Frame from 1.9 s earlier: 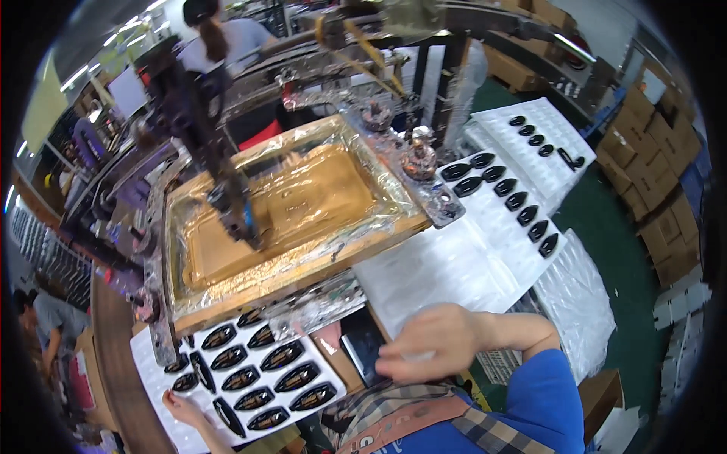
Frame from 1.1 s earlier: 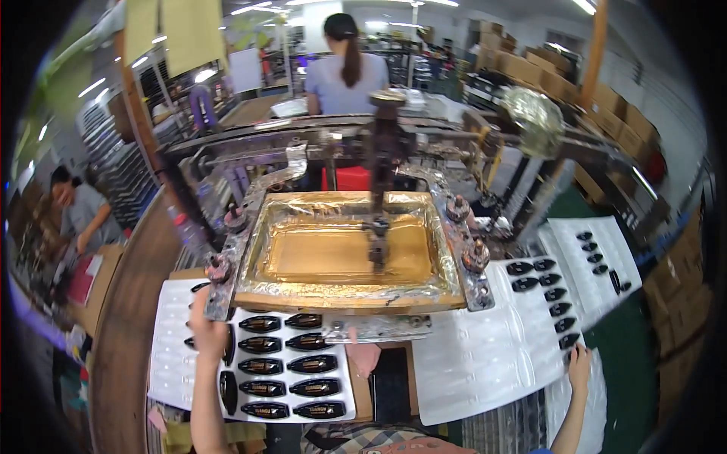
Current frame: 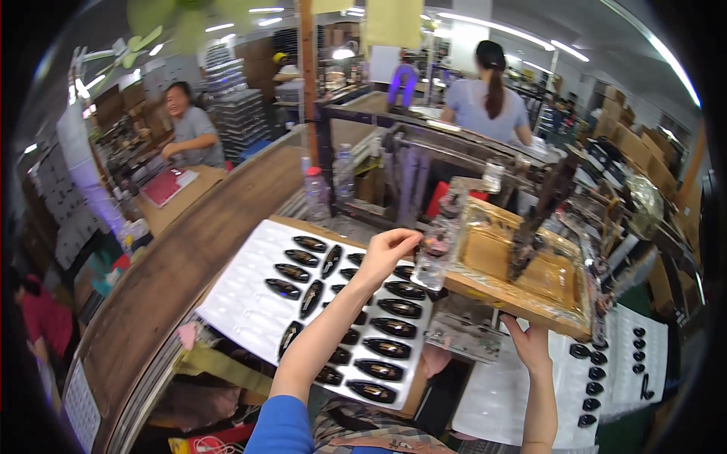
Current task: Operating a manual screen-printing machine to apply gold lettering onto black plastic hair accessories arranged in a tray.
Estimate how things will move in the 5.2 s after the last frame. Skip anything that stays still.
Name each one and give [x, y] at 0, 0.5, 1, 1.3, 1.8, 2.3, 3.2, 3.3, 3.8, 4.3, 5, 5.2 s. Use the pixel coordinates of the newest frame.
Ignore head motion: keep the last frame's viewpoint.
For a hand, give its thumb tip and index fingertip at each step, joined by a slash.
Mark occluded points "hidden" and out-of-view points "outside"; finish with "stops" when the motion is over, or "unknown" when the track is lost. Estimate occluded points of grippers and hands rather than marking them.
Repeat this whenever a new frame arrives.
black oval plastic piece: hidden [261, 315] [261, 308] [270, 305] [276, 304] stops
black oval plastic piece: hidden hidden hidden hidden hidden hidden [325, 285] [277, 302] [254, 318] [265, 322] stops
black oval plastic piece: [586, 420] [586, 420] [586, 420] [586, 420] [589, 418] [594, 416] hidden hidden hidden hidden hidden [395, 284]
left hand: [415, 241]/[420, 240] [238, 295]/[243, 301] [244, 286]/[244, 300] [256, 287]/[251, 301] [251, 280]/[246, 283] [393, 269]/[396, 256] [304, 260]/[309, 264] [255, 280]/[260, 283] [236, 296]/[238, 308] [272, 284]/[266, 279] [442, 239]/[448, 235] [377, 256]/[380, 257]
right hand: [504, 322]/[512, 309] [479, 326]/[490, 305] [486, 327]/[503, 301] [507, 341]/[527, 314] [582, 417]/[596, 410] [590, 414]/[597, 408] [482, 330]/[493, 315] [514, 343]/[528, 325] [588, 393]/[601, 387] [599, 402]/[606, 396] [508, 335]/[519, 317] [479, 329]/[490, 312]

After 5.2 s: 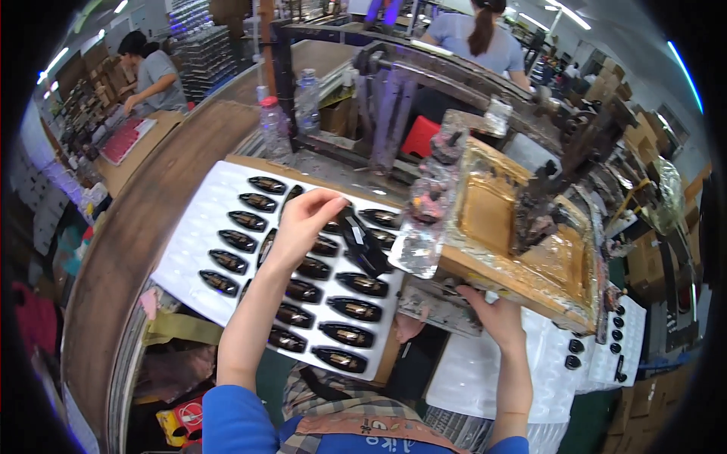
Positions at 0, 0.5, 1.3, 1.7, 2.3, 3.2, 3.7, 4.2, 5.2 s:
black oval plastic piece: [363, 242] [202, 296] [213, 306] stops
black oval plastic piece: [573, 362] [566, 350] [553, 324] hidden hidden hidden hidden [235, 175] [228, 186]
left hand: [342, 202]/[346, 203] [179, 273]/[182, 286] [406, 223]/[405, 208] [405, 173]/[411, 176] [216, 160]/[213, 169] [384, 202]/[387, 199] [361, 198]/[366, 199] [217, 157]/[218, 167] [231, 170]/[231, 163]
right hand: [464, 296]/[477, 276] [564, 326]/[579, 320] [547, 331]/[562, 315] [472, 292]/[486, 270] [557, 312]/[566, 304] [577, 344]/[585, 338] [504, 306]/[511, 288] [468, 302]/[480, 281] [556, 310]/[568, 313]

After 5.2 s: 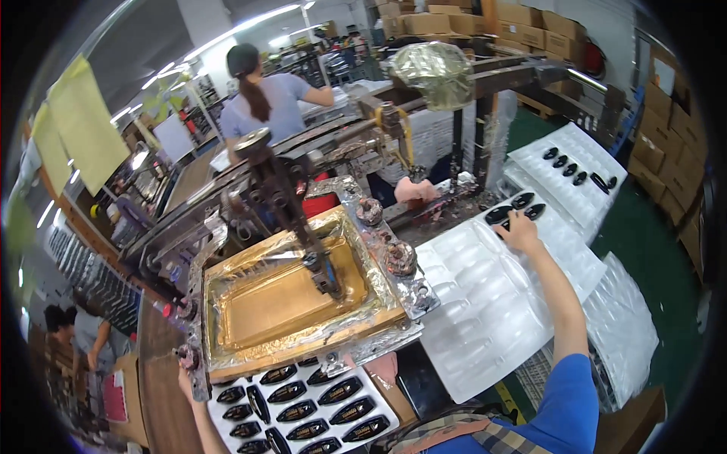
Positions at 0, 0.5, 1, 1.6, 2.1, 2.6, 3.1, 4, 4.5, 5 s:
black oval plastic piece: hidden hidden [230, 353] [210, 396] stops
black oval plastic piece: [503, 227] hidden hidden hidden hidden hidden [248, 327] [212, 414] stops
left hand: [197, 365]/[193, 360] [312, 310]/[304, 294] [209, 344]/[206, 333] [194, 400]/[193, 395] [194, 378]/[189, 372] [298, 282]/[293, 271] [229, 319]/[224, 311] [191, 412]/[191, 410] [278, 341]/[269, 326] [286, 290]/[280, 275]
right hand: [500, 227]/[514, 215] [461, 278]/[457, 259] [373, 333]/[372, 299] [473, 225]/[476, 213] [490, 220]/[500, 205] [473, 256]/[470, 233] [370, 333]/[371, 308] [526, 210]/[530, 196] [531, 205]/[533, 196] [400, 309]/[396, 287]

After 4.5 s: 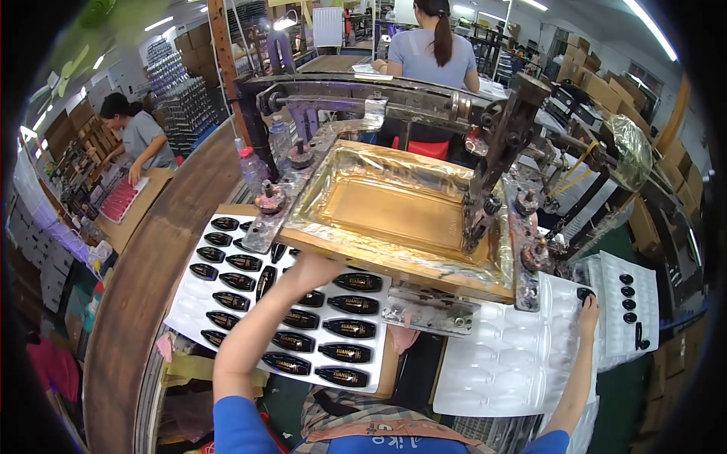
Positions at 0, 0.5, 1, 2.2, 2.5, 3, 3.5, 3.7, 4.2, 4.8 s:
black oval plastic piece: hidden hidden [188, 277] [196, 290] stops
black oval plastic piece: hidden hidden hidden hidden hidden [224, 268] [187, 307] [198, 303] [188, 311] [188, 311]
black oval plastic piece: [584, 293] hidden hidden [591, 295] [589, 294] [581, 291] [572, 288] [551, 296] hidden hidden
left hand: [337, 249]/[338, 231] [390, 212]/[392, 195] [172, 264]/[169, 261] [403, 258]/[410, 238] [397, 221]/[407, 208] [207, 245]/[206, 238] [170, 295]/[170, 293] [178, 292]/[177, 290] [221, 337]/[222, 329] [311, 357]/[315, 349]
right hand: [583, 299]/[588, 294] [464, 297]/[472, 278] [524, 297]/[529, 281] [567, 287]/[578, 276] [564, 280]/[578, 274] [580, 291]/[589, 286] [577, 291]/[580, 286] [551, 304]/[557, 290] [445, 295]/[454, 280] [505, 335]/[511, 317]

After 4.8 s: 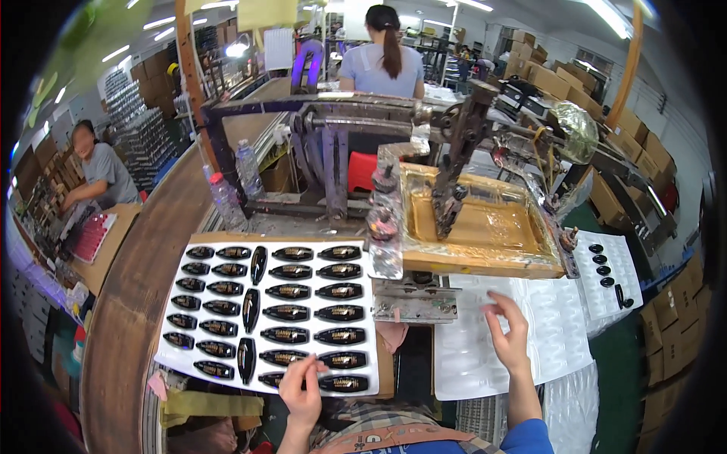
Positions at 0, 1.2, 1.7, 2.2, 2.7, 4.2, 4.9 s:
black oval plastic piece: hidden hidden [354, 290] [338, 364] [327, 381] [167, 363] [175, 361]
left hand: [310, 368]/[313, 360] [377, 233]/[377, 219] [318, 262]/[314, 247] [291, 348]/[290, 338] [272, 370]/[274, 364] [146, 359]/[143, 357] [153, 360]/[155, 355]
right hand: [490, 314]/[492, 297] [485, 348]/[482, 340] [458, 356]/[455, 346] [373, 393]/[380, 360] [364, 400]/[366, 370] [405, 379]/[407, 356] [400, 375]/[403, 366]

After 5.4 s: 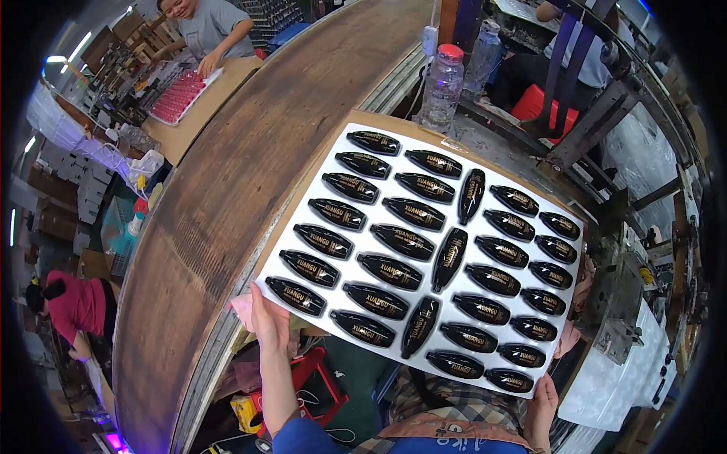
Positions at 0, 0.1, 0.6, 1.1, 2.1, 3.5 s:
white tray of printed pieces: [443, 259] [444, 260] [424, 251] [332, 252] [213, 293] [203, 246]
black oval plastic piece: [390, 270] [390, 270] [390, 270] [390, 270] [390, 270] [184, 309]
black oval plastic piece: [376, 300] [376, 300] [376, 300] [376, 300] [376, 300] [196, 322]
black oval plastic piece: [362, 328] [362, 328] [362, 328] [362, 328] [362, 328] [209, 334]
black oval plastic piece: [374, 142] [374, 142] [374, 142] [374, 142] [374, 142] [134, 297]
black oval plastic piece: [362, 165] [362, 165] [362, 165] [362, 165] [362, 165] [142, 308]
black oval plastic piece: [350, 187] [350, 187] [350, 187] [350, 187] [350, 187] [150, 319]
black oval plastic piece: [337, 213] [337, 213] [337, 213] [337, 213] [337, 213] [160, 332]
black oval plastic piece: [324, 241] [324, 241] [324, 241] [324, 241] [324, 241] [170, 345]
black oval plastic piece: [309, 268] [309, 268] [309, 268] [309, 268] [309, 268] [182, 356]
black oval plastic piece: [295, 295] [295, 295] [295, 295] [295, 295] [295, 295] [195, 369]
left hand: [251, 283]/[270, 267] [251, 282]/[269, 266] [243, 302]/[257, 283] [196, 328]/[203, 312] [184, 398]/[182, 382] [206, 370]/[208, 362]
right hand: [545, 380]/[539, 371] [543, 380]/[538, 370] [539, 349]/[531, 340] [489, 311]/[478, 303] [321, 260]/[312, 261] [498, 303]/[487, 303]

